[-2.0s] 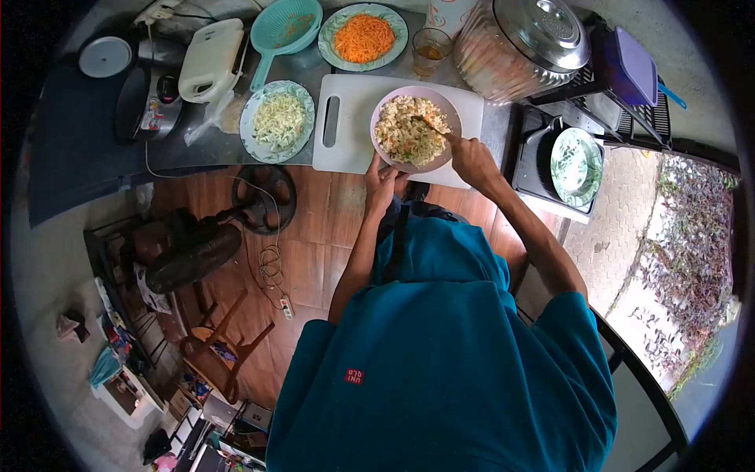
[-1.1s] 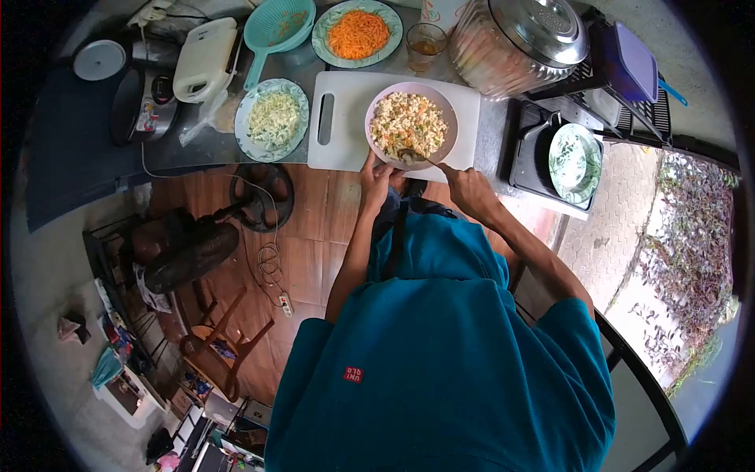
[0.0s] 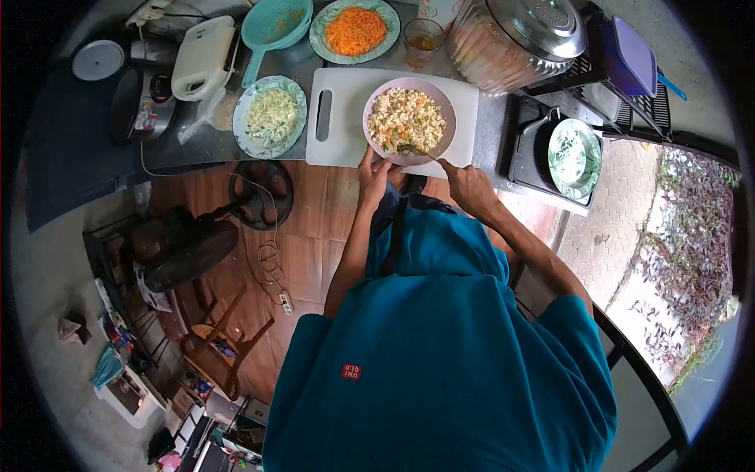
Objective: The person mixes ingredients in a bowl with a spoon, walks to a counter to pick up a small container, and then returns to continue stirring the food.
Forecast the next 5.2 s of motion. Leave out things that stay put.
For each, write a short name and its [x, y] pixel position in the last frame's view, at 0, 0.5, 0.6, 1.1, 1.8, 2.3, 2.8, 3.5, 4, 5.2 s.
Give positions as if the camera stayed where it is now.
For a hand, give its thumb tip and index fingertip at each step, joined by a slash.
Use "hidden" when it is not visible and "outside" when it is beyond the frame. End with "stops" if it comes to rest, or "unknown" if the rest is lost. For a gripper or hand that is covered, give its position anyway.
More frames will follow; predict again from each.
metal spoon: [429, 156] [434, 101] [434, 101] [446, 112] [451, 131] [431, 95] [449, 99] [449, 142] [443, 141] [434, 95]
left hand: [390, 158]/[379, 139] [385, 156]/[373, 134] [382, 152]/[372, 129] [379, 148]/[374, 125] [380, 145]/[372, 131] [371, 127]/[369, 109] [366, 135]/[364, 133] [390, 155]/[391, 150] [391, 155]/[387, 145] [387, 155]/[385, 141]
right hand: [455, 180]/[444, 156] [458, 112]/[447, 97] [456, 118]/[444, 102] [471, 133]/[458, 115] [472, 145]/[452, 125] [448, 103]/[435, 94] [472, 116]/[458, 100] [466, 157]/[447, 135] [464, 153]/[453, 146] [450, 110]/[446, 99]

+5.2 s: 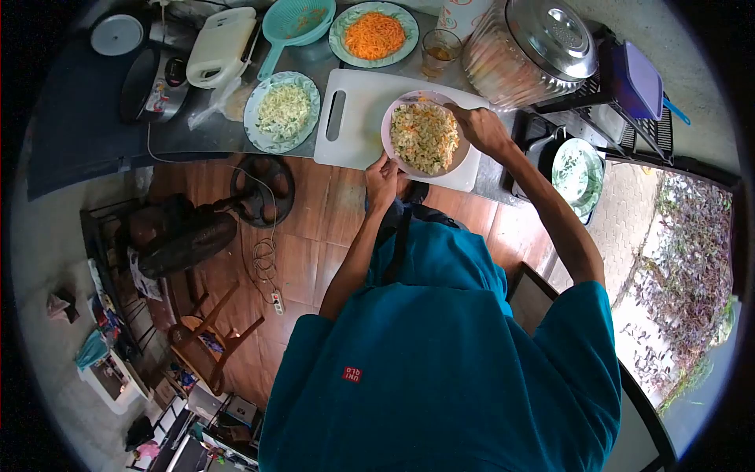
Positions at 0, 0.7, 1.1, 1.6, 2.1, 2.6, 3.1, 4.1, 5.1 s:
metal spoon: [446, 105] [463, 112] [454, 121] [447, 139] [443, 140] [465, 110] [454, 140] [451, 144] [449, 146]
left hand: [396, 160]/[394, 146] [384, 145]/[387, 133] [379, 139]/[382, 127] [381, 140]/[382, 130] [384, 148]/[382, 134] stops
right hand: [461, 121]/[458, 109] [485, 132]/[470, 115] [468, 133]/[456, 122] [474, 158]/[459, 141] [463, 156]/[453, 140] [483, 132]/[475, 115] [478, 161]/[464, 141] [474, 165]/[460, 141] [470, 171]/[462, 152]

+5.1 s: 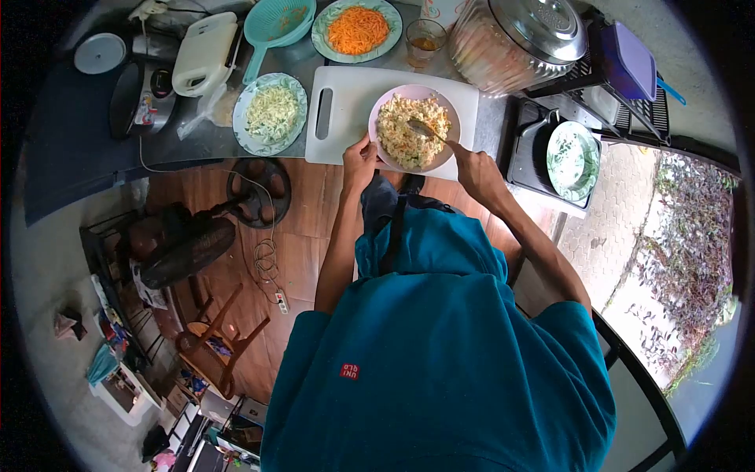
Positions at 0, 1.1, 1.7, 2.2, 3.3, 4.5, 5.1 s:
metal spoon: [439, 137] [441, 153] [435, 149] [421, 144] [446, 141] [443, 98] [445, 127]
right hand: [462, 161]/[453, 142] [469, 173]/[454, 152] [460, 168]/[449, 153] [441, 163]/[430, 150] [461, 158]/[451, 137] [462, 111]/[449, 95] [474, 142]/[457, 126]

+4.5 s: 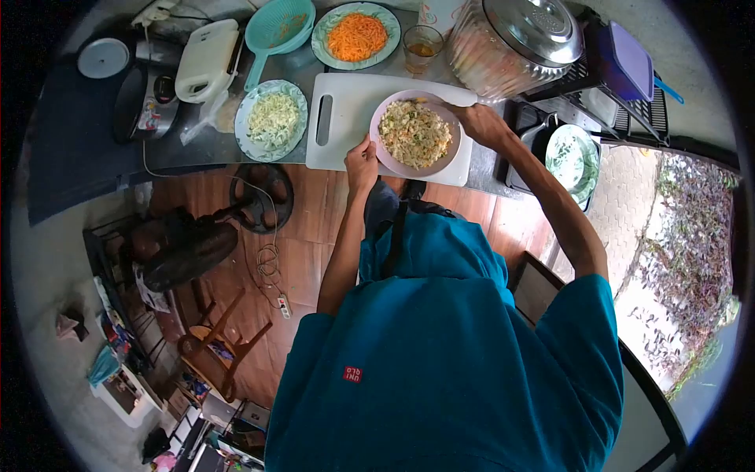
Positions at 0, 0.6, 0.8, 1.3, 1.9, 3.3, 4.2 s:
metal spoon: [441, 104] [442, 133] [445, 142] [446, 106] [445, 128] [440, 153] [444, 152]
left hand: [372, 143]/[367, 134] [373, 143]/[369, 135] [373, 142]/[370, 134] [373, 141]/[368, 134] [370, 121]/[368, 114] [389, 165]/[383, 150] [389, 164]/[381, 151]
right hand: [460, 116]/[446, 100] [472, 146]/[455, 131] [473, 156]/[455, 139] [470, 115]/[461, 107] [463, 139]/[446, 127] [465, 170]/[451, 153] [457, 167]/[442, 142]

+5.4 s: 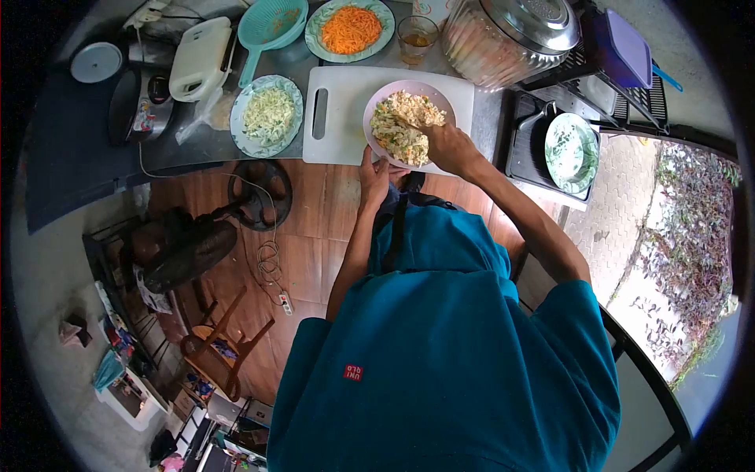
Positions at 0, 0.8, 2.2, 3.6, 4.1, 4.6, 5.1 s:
metal spoon: [416, 126] [436, 123] [446, 141] [449, 160] [434, 157] [464, 119] [438, 129]
right hand: [431, 141]/[424, 133] [455, 144]/[448, 128] [471, 148]/[454, 139] [470, 172]/[464, 163] [445, 162]/[440, 159] [480, 138]/[473, 129] [454, 150]/[447, 139]

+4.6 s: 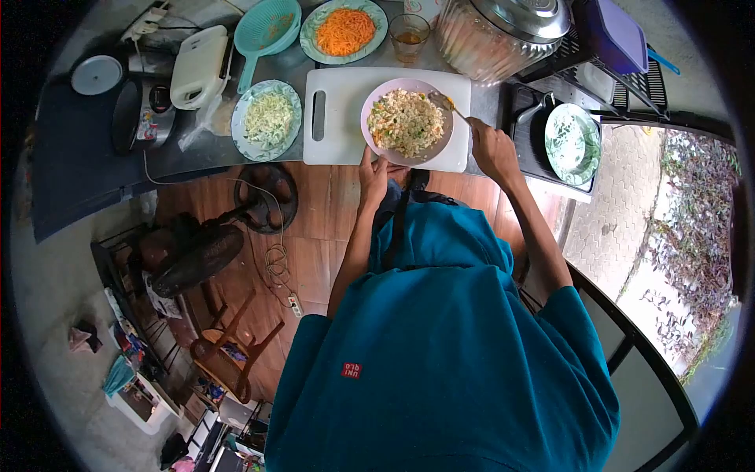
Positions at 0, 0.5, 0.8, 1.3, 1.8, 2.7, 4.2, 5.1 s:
metal spoon: [459, 113] [435, 125] [432, 131] [451, 138] [427, 136] [417, 126] [436, 140] [443, 110]
left hand: [386, 155]/[377, 140] [385, 154]/[378, 139] [385, 154]/[378, 139] [391, 156]/[384, 142] [394, 160]/[382, 146] [393, 159]/[383, 141] [366, 149]/[362, 148] [400, 143]/[396, 138]
right hand: [477, 132]/[470, 124] [452, 145]/[444, 135] [441, 146]/[437, 128] [458, 161]/[455, 142] [440, 163]/[433, 140] [432, 147]/[429, 127] [458, 159]/[446, 142] [462, 129]/[458, 116]

